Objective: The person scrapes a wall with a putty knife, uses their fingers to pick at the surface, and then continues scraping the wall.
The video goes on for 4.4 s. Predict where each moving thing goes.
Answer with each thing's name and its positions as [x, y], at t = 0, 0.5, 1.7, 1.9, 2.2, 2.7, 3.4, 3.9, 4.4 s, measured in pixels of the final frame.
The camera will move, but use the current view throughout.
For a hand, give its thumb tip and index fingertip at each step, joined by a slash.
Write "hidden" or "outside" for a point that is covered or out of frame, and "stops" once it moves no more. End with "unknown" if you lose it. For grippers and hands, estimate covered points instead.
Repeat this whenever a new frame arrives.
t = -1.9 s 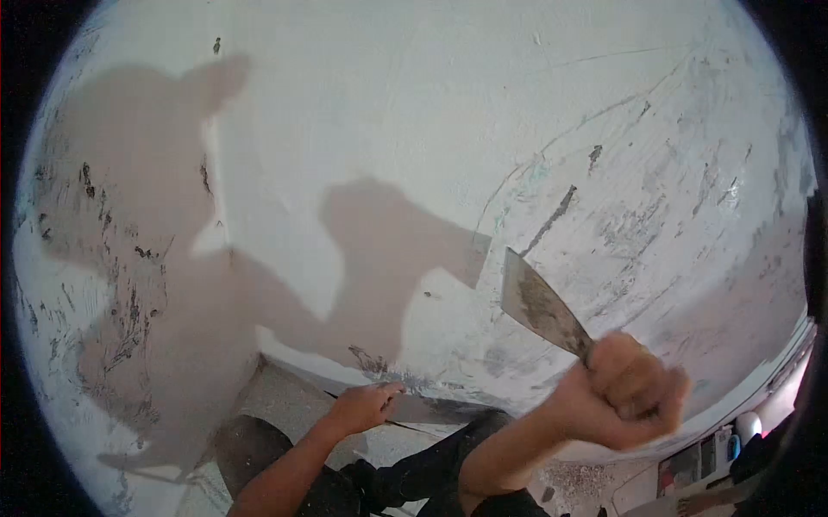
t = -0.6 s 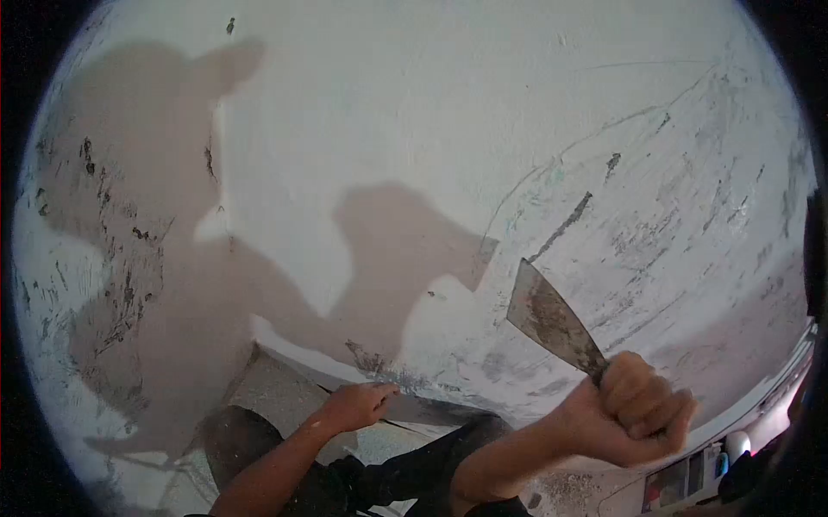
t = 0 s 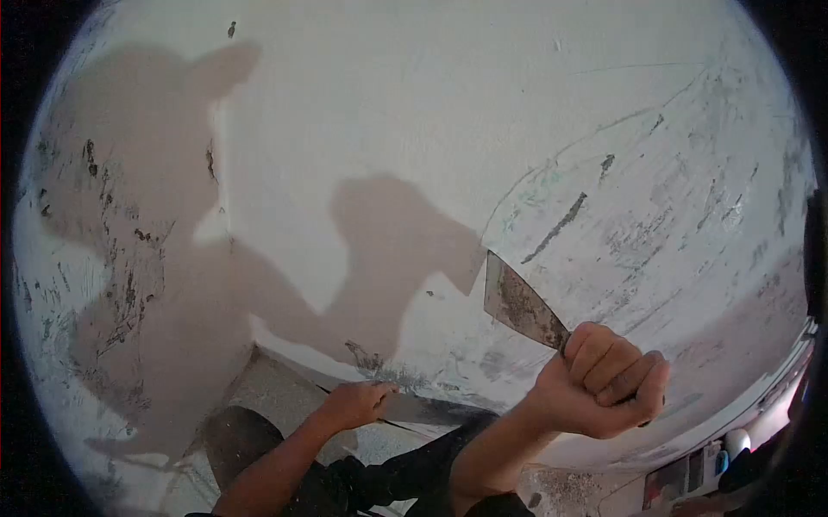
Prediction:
metal putty knife with dark handle: [543, 326] [541, 324] [576, 338] [573, 337] [558, 331] [543, 320] [580, 340] stops
right hand: [675, 388]/[624, 392] [676, 380]/[620, 400] [682, 381]/[629, 402] [685, 384]/[634, 406] [671, 374]/[620, 394] [669, 374]/[617, 394] [679, 404]/[635, 399] [697, 401]/[642, 418] [689, 407]/[635, 413]

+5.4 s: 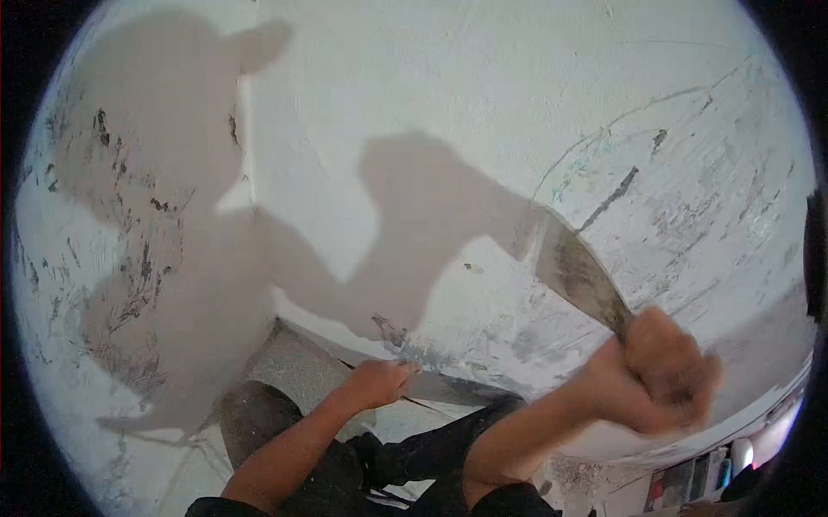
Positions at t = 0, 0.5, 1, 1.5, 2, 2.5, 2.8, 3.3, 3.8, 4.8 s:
metal putty knife with dark handle: [604, 302] [594, 299] [598, 299] [615, 305] [628, 291] [610, 293] [636, 314] [649, 326] [657, 342] [616, 302]
right hand: [725, 389]/[667, 405] [717, 385]/[664, 395] [718, 369]/[663, 381] [733, 371]/[677, 394] [748, 357]/[693, 380] [736, 363]/[679, 382] [741, 381]/[687, 397] [737, 396]/[683, 414] [708, 373]/[714, 391] [723, 401]/[675, 407]

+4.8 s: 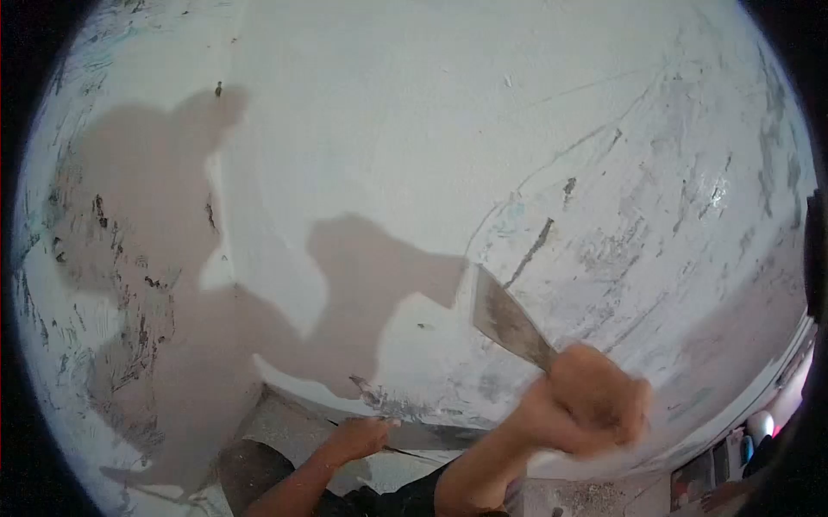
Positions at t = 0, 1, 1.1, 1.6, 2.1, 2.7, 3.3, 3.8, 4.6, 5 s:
metal putty knife with dark handle: [530, 343] [516, 326] [522, 336] [554, 348] [560, 351] [546, 338] [524, 330] [524, 331] [538, 343] [545, 350]
right hand: [658, 408]/[608, 421] [645, 375]/[598, 405] [639, 372]/[592, 401] [668, 397]/[618, 398] [674, 398]/[616, 428] [664, 379]/[612, 410] [663, 392]/[605, 408] [657, 379]/[601, 408] [663, 400]/[606, 420] [666, 395]/[609, 417]

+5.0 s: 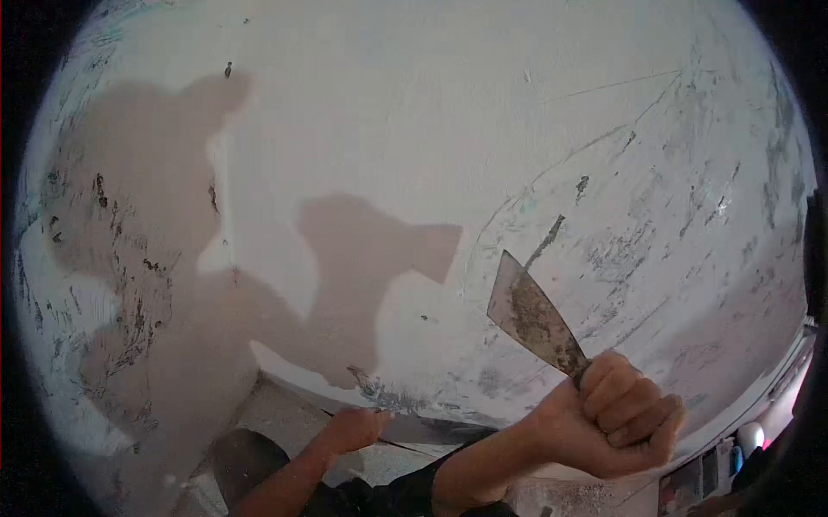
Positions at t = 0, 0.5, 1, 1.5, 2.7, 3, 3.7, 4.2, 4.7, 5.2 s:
metal putty knife with dark handle: [558, 345] [547, 341] [548, 319] [554, 323] [564, 341] [546, 319] [560, 312] [559, 316] [491, 502] [513, 493]
right hand: [674, 393]/[617, 414] [665, 397]/[605, 415] [682, 375]/[625, 402] [687, 379]/[639, 385] [675, 391]/[620, 410] [683, 391]/[620, 402] [688, 351]/[636, 380] [683, 369]/[630, 395] [507, 498]/[495, 500] [563, 478]/[542, 485]

